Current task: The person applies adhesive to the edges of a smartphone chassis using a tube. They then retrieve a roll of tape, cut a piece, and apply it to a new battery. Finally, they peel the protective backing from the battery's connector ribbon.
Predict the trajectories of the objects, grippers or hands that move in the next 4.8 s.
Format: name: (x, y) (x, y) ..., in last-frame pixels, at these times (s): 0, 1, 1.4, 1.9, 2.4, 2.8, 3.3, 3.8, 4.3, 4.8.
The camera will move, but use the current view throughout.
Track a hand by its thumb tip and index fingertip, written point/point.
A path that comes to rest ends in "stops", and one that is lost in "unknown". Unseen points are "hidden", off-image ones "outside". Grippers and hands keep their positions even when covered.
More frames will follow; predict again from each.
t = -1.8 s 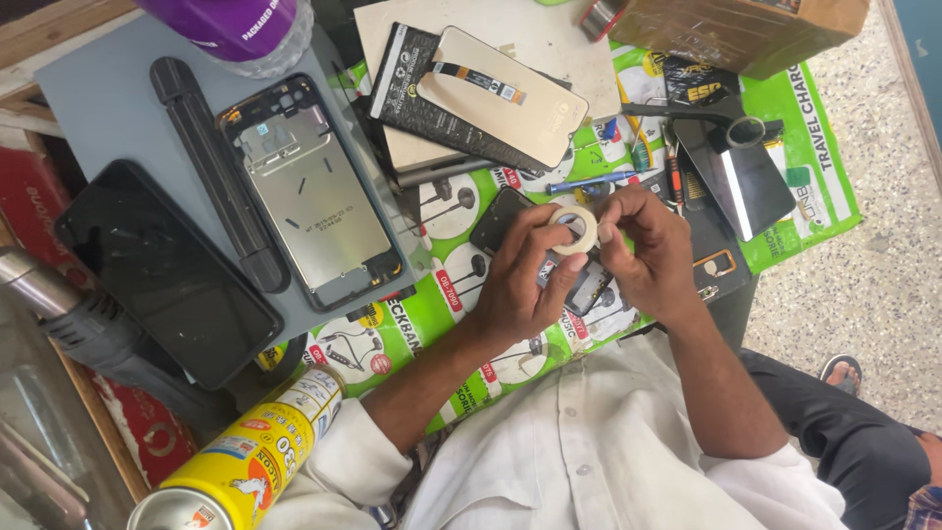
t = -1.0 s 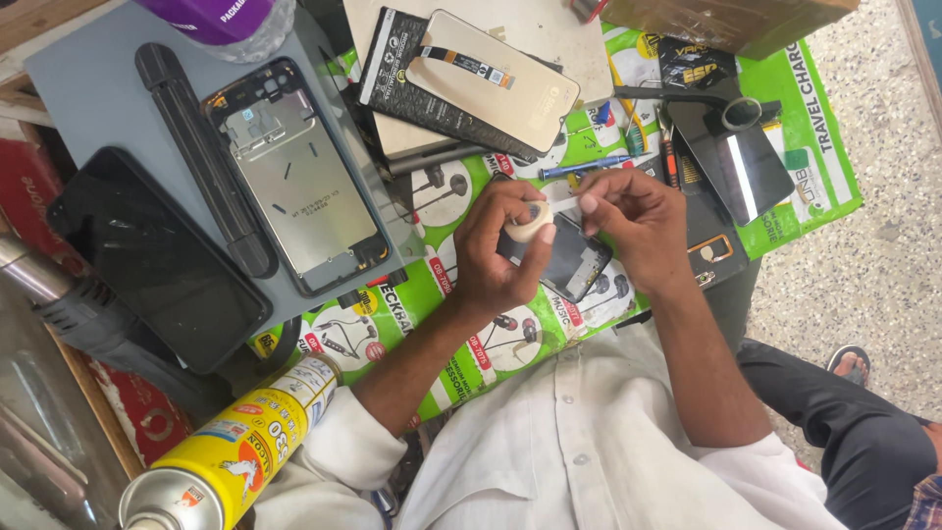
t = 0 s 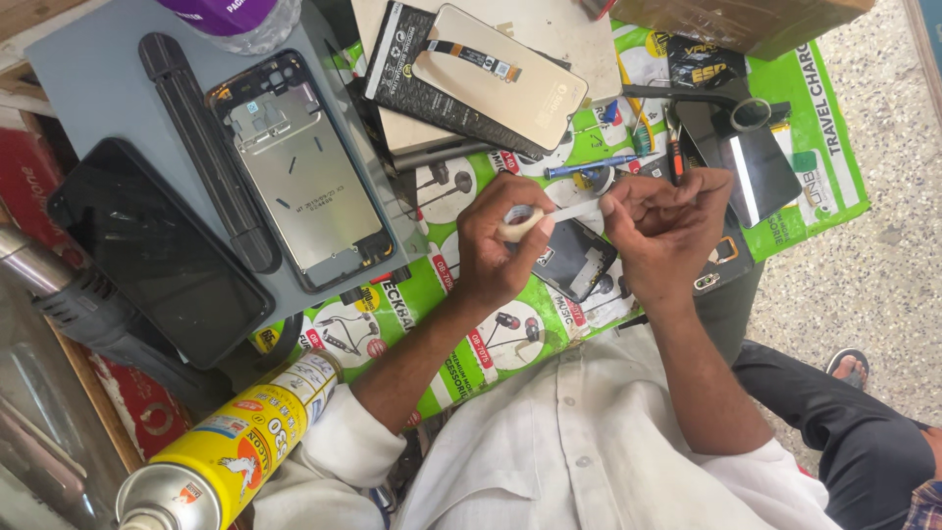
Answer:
small roll of white tape: (520, 222) (531, 228) (545, 247) (528, 250) hidden hidden hidden hidden hidden hidden
strip of white tape: (575, 211) (590, 236) (609, 255) (695, 213) (586, 182) (575, 189) (563, 197) (551, 204) hidden hidden
silver-backed phone display with ribbon cable: (500, 77) (500, 77) (500, 77) (500, 77) (500, 77) (500, 77) (500, 77) (500, 77) (500, 81) (531, 82)
left hand: (545, 217)/(543, 208) (555, 228)/(555, 226) (572, 245)/(578, 245) (547, 231)/(539, 221) (502, 224)/(488, 211) (541, 201)/(527, 202) (502, 178)/(503, 188) (529, 200)/(524, 205) (547, 221)/(519, 177) (534, 211)/(501, 144)
right hand: (608, 199)/(676, 198) (614, 240)/(696, 278) (632, 259)/(701, 286) (714, 243)/(793, 294) (598, 224)/(635, 247) (567, 241)/(576, 243) (599, 237)/(592, 227) (577, 208)/(571, 187) (571, 115)/(619, 78) (592, 126)/(589, 105)

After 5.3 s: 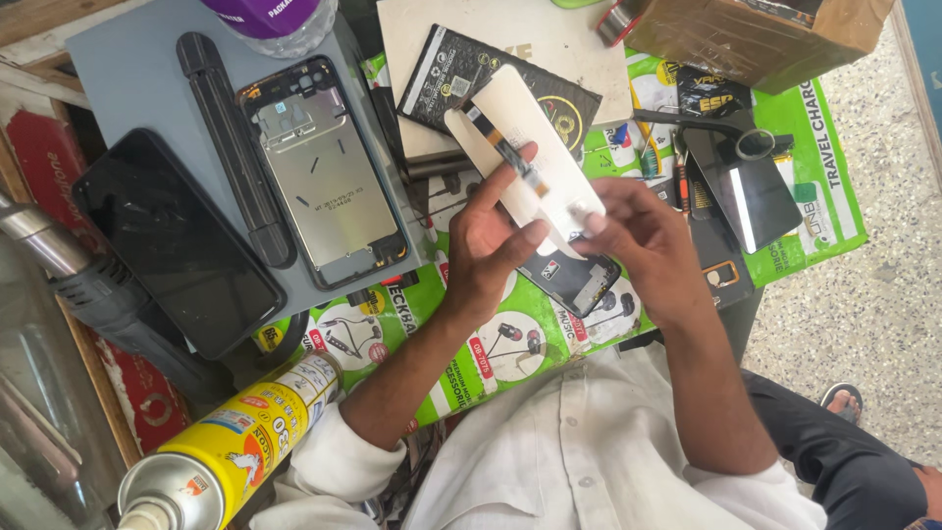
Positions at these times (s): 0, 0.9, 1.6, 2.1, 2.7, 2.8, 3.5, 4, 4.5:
strip of white tape: hidden (627, 218) hidden hidden (633, 133) stops
silver-backed phone display with ribbon cable: (525, 162) (530, 173) (508, 172) (508, 172) (563, 223) (568, 227) (552, 299) (559, 312) (552, 309)
left hand: (544, 231)/(530, 148) (586, 253)/(546, 168) (566, 231)/(527, 166) (552, 221)/(530, 171) (547, 259)/(549, 227) (555, 258)/(528, 208) (539, 215)/(566, 201) (573, 240)/(587, 236) (575, 241)/(580, 250)
right hand: (592, 219)/(595, 187) (639, 208)/(641, 210) (622, 146)/(625, 127) (620, 139)/(625, 125) (594, 216)/(610, 160) (600, 219)/(616, 164) (605, 263)/(672, 231) (597, 240)/(681, 271) (591, 242)/(652, 274)

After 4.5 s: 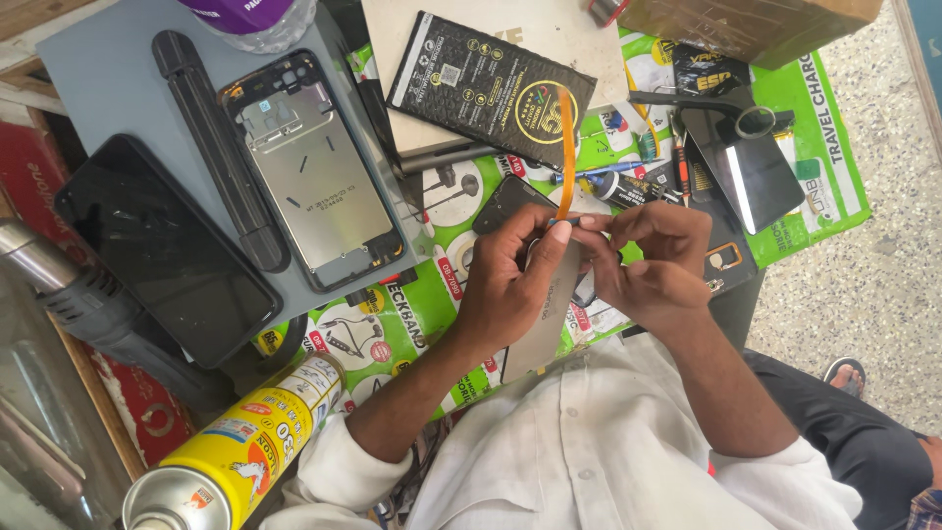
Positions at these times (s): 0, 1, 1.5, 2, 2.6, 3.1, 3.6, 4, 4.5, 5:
silver-backed phone display with ribbon cable: (543, 302) (544, 300) (535, 304) (533, 298) (534, 305) (544, 306) (547, 313) stops
left hand: (566, 231)/(572, 240) (552, 239)/(576, 218) (525, 231)/(548, 207) (507, 234)/(550, 196) (491, 195)/(566, 208) (489, 203)/(569, 207) (493, 212)/(576, 211) (497, 212)/(579, 210) (542, 239)/(576, 208) (556, 261)/(566, 182)
right hand: (584, 231)/(646, 262) (576, 242)/(682, 208) (629, 86)/(706, 28) (619, 145)/(629, 115) (569, 240)/(631, 188) (558, 273)/(572, 280) (559, 288)/(568, 287) (554, 288)/(559, 278) (557, 294)/(554, 284) (603, 301)/(620, 318)

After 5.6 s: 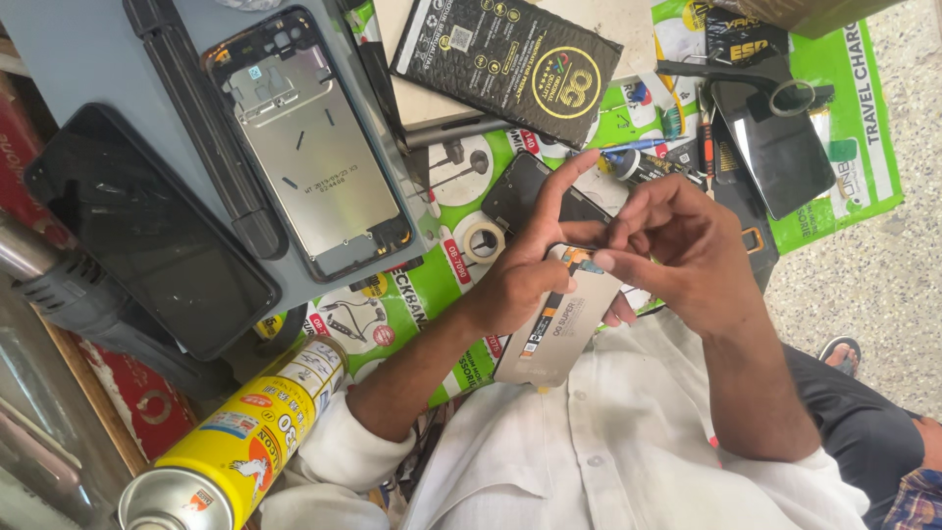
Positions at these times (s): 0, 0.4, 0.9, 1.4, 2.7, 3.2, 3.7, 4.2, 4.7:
strip of white tape: (656, 90) (656, 90) (662, 93) (669, 97) (628, 115) (629, 119) (638, 119) (656, 104) (616, 115)
silver-backed phone display with ribbon cable: (558, 315) (557, 304) (558, 284) (553, 293) (560, 301) stops
left hand: (563, 285)/(590, 152) (551, 270)/(583, 184) (557, 243)/(597, 207) (583, 227)/(613, 211) (536, 180)/(601, 176) (539, 188)/(609, 182) (545, 189)/(610, 185) (544, 181)/(608, 186) (544, 177)/(610, 186)
right hand: (607, 260)/(627, 215) (646, 188)/(675, 167) (679, 82)/(685, 82) (682, 104)/(692, 102) (611, 226)/(636, 129) (601, 253)/(632, 138) (592, 266)/(639, 136) (588, 264)/(653, 117) (602, 238)/(618, 128)

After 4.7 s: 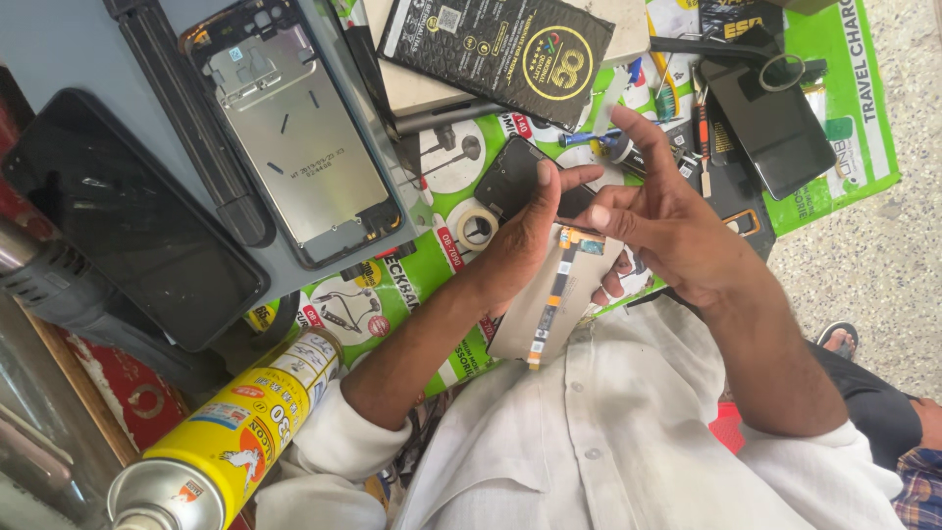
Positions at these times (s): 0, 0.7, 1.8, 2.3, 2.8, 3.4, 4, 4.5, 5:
strip of white tape: (609, 100) (637, 85) (643, 84) (618, 105) (615, 114) (619, 112) (599, 115) (638, 96) (648, 99)
silver-backed phone display with ribbon cable: (553, 296) (553, 299) (552, 296) (551, 297) (546, 295) (548, 294) (545, 300) (556, 282) (548, 278)
left hand: (538, 166)/(605, 175) (541, 172)/(610, 176) (552, 241)/(597, 159) (556, 243)/(596, 164) (543, 240)/(588, 164) (552, 236)/(591, 164) (571, 239)/(594, 167) (590, 224)/(601, 207) (579, 224)/(607, 184)
right hand: (597, 227)/(612, 115) (583, 242)/(639, 105) (594, 237)/(645, 101) (579, 237)/(624, 123) (593, 243)/(620, 128) (599, 234)/(619, 122) (578, 249)/(603, 125) (599, 228)/(637, 109) (618, 211)/(643, 115)

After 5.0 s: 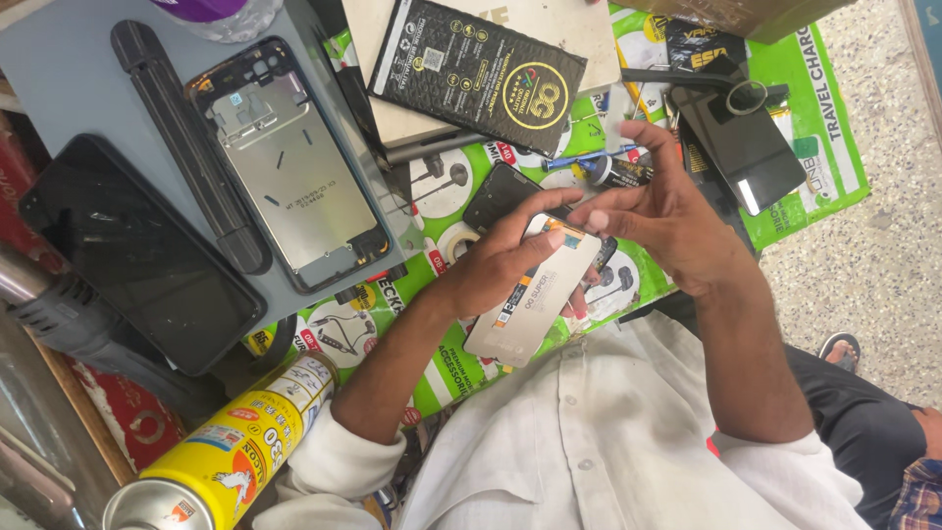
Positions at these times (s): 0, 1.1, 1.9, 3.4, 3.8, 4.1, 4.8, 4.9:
strip of white tape: (617, 118) (593, 136) (619, 183) (588, 194) (593, 183) (649, 177) (579, 256) (578, 252)
silver-backed phone display with ribbon cable: (533, 290) (530, 298) (528, 293) (528, 291) (526, 289) (518, 306) (503, 310) (505, 307)
left hand: (558, 237)/(584, 198) (559, 234)/(592, 201) (550, 222)/(587, 229) (556, 226)/(588, 223) (559, 228)/(589, 225) (560, 244)/(583, 245) (554, 271)/(573, 271) (551, 269)/(570, 268)
right hand: (596, 224)/(614, 132) (571, 249)/(600, 148) (685, 161)/(628, 184) (618, 205)/(605, 199) (601, 205)/(591, 204) (657, 184)/(644, 186) (594, 262)/(590, 254) (591, 259)/(587, 252)

